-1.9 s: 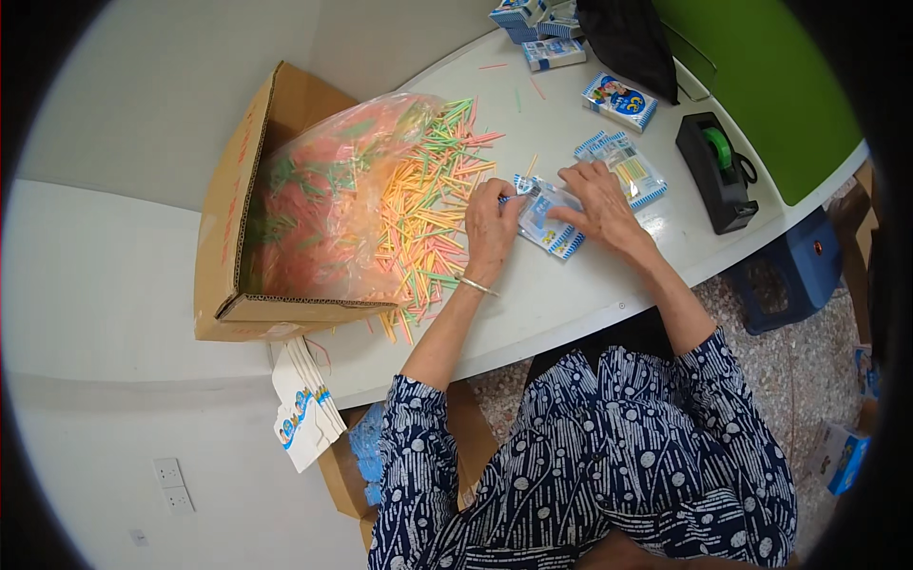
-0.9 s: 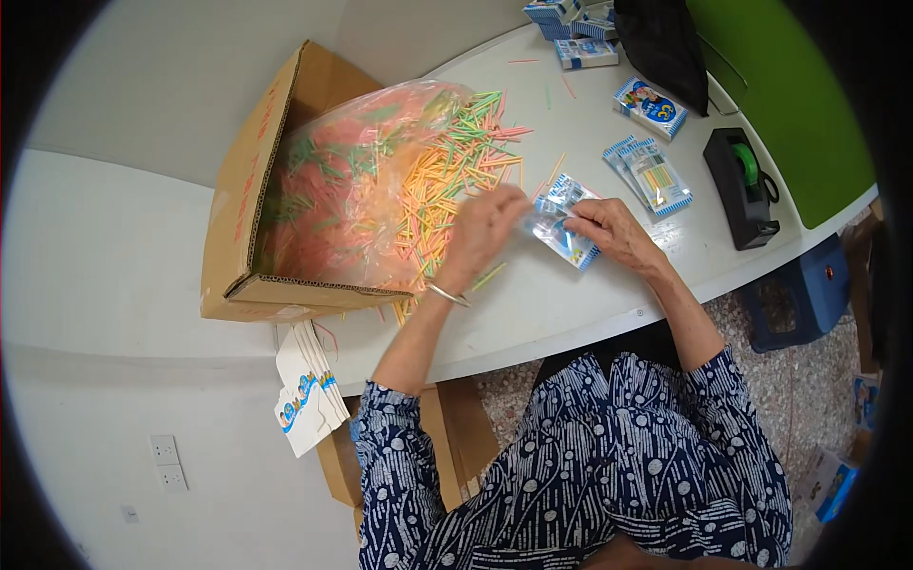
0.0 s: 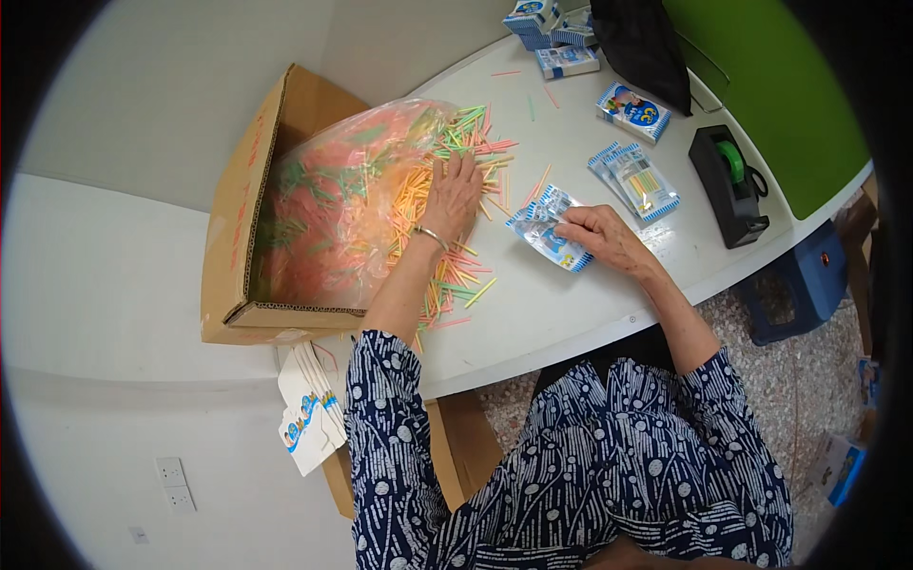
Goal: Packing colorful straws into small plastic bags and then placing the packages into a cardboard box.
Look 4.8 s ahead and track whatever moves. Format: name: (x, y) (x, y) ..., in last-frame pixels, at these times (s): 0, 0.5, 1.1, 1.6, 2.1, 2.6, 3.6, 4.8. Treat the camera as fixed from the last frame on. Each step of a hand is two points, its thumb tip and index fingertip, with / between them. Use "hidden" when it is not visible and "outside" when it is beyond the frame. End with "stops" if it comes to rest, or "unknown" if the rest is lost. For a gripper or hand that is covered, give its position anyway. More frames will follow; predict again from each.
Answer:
blue-and-clear plastic bag: (545, 225) (548, 180) (491, 167) (486, 167) (492, 164) (486, 173) (519, 229) (527, 226)
bunch of colorful straws: (455, 165) (415, 176) (446, 202) (456, 206) (457, 197) (429, 193) (460, 197) (527, 235)
left hand: (471, 190)/(475, 169) (431, 180)/(440, 180) (462, 186)/(457, 179) (456, 185)/(455, 178) (473, 177)/(473, 176) (397, 171)/(420, 165) (460, 179)/(481, 172) (488, 282)/(491, 266)
right hand: (561, 229)/(581, 239) (552, 195)/(552, 212) (491, 175)/(477, 175) (484, 174)/(474, 170) (487, 171)/(476, 168) (494, 174)/(487, 174) (525, 228)/(524, 237) (533, 228)/(545, 245)

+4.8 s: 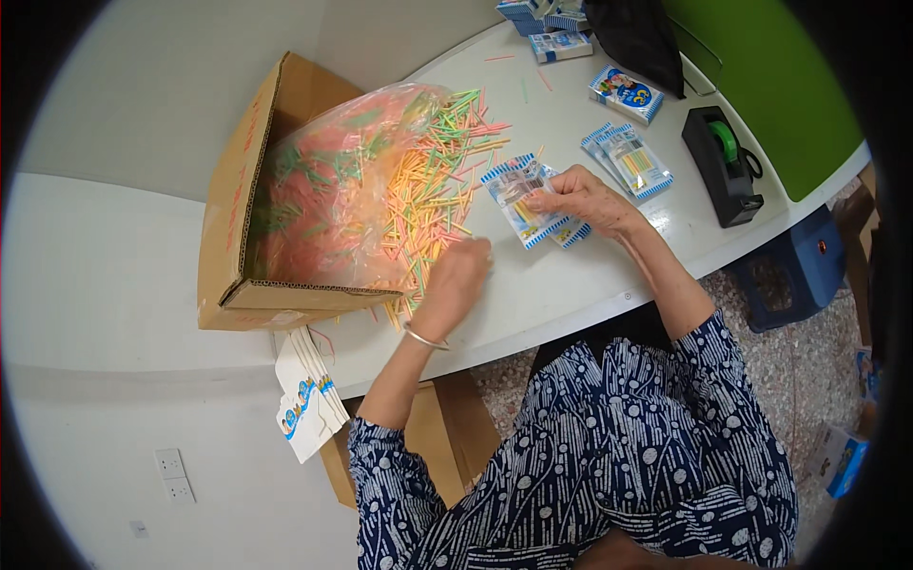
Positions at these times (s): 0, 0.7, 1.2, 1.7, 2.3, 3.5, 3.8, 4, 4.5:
blue-and-clear plastic bag: (525, 199) (523, 223) (539, 230) (556, 210) (615, 163) (641, 158) stops
blue-and-clear plastic bag: (561, 217) (561, 217) (561, 217) (561, 217) (561, 217) (557, 200) (553, 191) (544, 201) (532, 233)
bunch of colorful straws: (525, 208) (525, 230) (535, 236) (557, 217) (618, 169) (641, 162) stops
single yellow-green straw: hidden (490, 179) (522, 211) hidden hidden hidden hidden hidden hidden
left hand: (487, 258)/(489, 243) (466, 168)/(460, 150) (515, 199)/(519, 192) (547, 187)/(528, 147) (565, 193)/(544, 146) (540, 179)/(526, 163) (526, 178)/(521, 172) (523, 190)/(521, 182) (509, 215)/(508, 207)
right hand: (531, 203)/(543, 220) (528, 221)/(530, 236) (532, 225)/(525, 232) (553, 215)/(550, 218) (614, 168)/(613, 170) (579, 190)/(577, 184) (566, 185)/(570, 166) (558, 201)/(556, 197) (545, 222)/(555, 228)

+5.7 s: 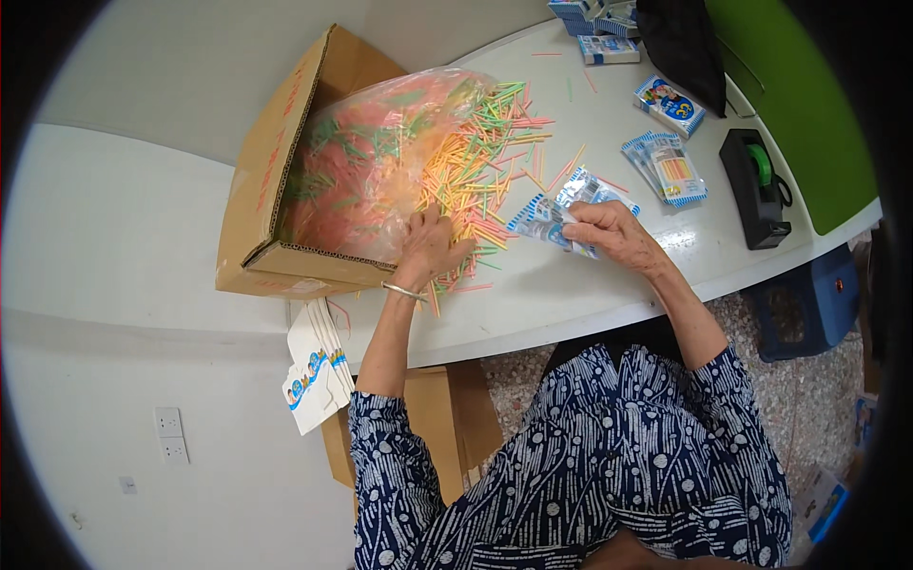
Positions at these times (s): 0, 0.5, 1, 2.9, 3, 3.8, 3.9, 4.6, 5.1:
blue-and-clear plastic bag: (552, 225) (555, 214) (549, 194) (508, 176) (511, 177) (520, 208) (521, 211) (520, 212) (526, 207)
bunch of colorful straws: hidden (438, 222) (437, 209) (433, 179) (433, 179) (457, 174) (457, 174) (490, 198) (528, 217)
left hand: (470, 245)/(445, 238) (463, 240)/(442, 232) (454, 213)/(441, 209) (440, 158)/(449, 156) (436, 155)/(447, 154) (454, 151)/(471, 149) (458, 152)/(474, 151) (468, 167)/(494, 163) (480, 167)/(477, 147)
right hand: (566, 230)/(587, 244) (570, 221)/(582, 237) (567, 206)/(564, 223) (523, 186)/(524, 197) (525, 190)/(527, 201) (535, 213)/(535, 228) (535, 216)/(538, 231) (534, 215)/(533, 227) (536, 206)/(542, 224)

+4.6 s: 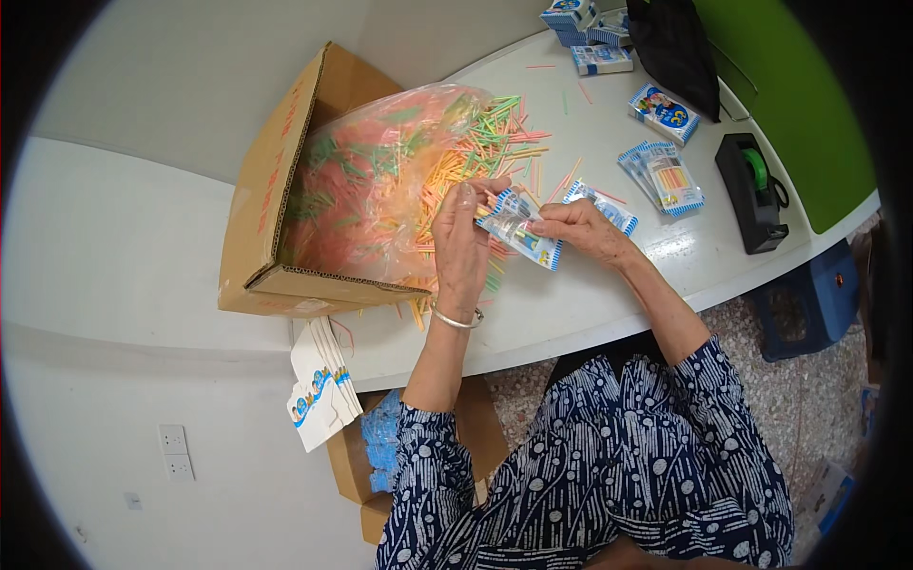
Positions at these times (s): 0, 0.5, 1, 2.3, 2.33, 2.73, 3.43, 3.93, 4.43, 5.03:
blue-and-clear plastic bag: (521, 228) (527, 223) (535, 229) (664, 180) stops
blue-and-clear plastic bag: (601, 211) (601, 211) (601, 211) (578, 211) (576, 208) (584, 190) (556, 246) (553, 234) (553, 234) (529, 168)
blue-and-clear plastic bag: hidden hidden hidden hidden hidden (578, 227) (595, 214) stops
bunch of colorful straws: (491, 217) (529, 233) (536, 239) (660, 185) stops
bunch of colorful straws: hidden hidden hidden hidden hidden hidden hidden hidden (439, 158) (455, 176)
left hand: (468, 185)/(494, 181) (480, 184)/(477, 165) (533, 214)/(525, 189) (550, 203)/(540, 199) (551, 203)/(541, 197) (561, 226)/(545, 201) (532, 223)/(529, 222) (450, 178)/(447, 172) (456, 170)/(451, 162) (459, 157)/(473, 163)
right hand: (534, 230)/(534, 242) (537, 221)/(542, 239) (539, 228)/(537, 237) (589, 205)/(599, 199) (589, 205)/(598, 200) (603, 184)/(607, 180) (560, 225)/(572, 229) (561, 223)/(578, 230) (558, 221)/(575, 228) (540, 166)/(532, 176)

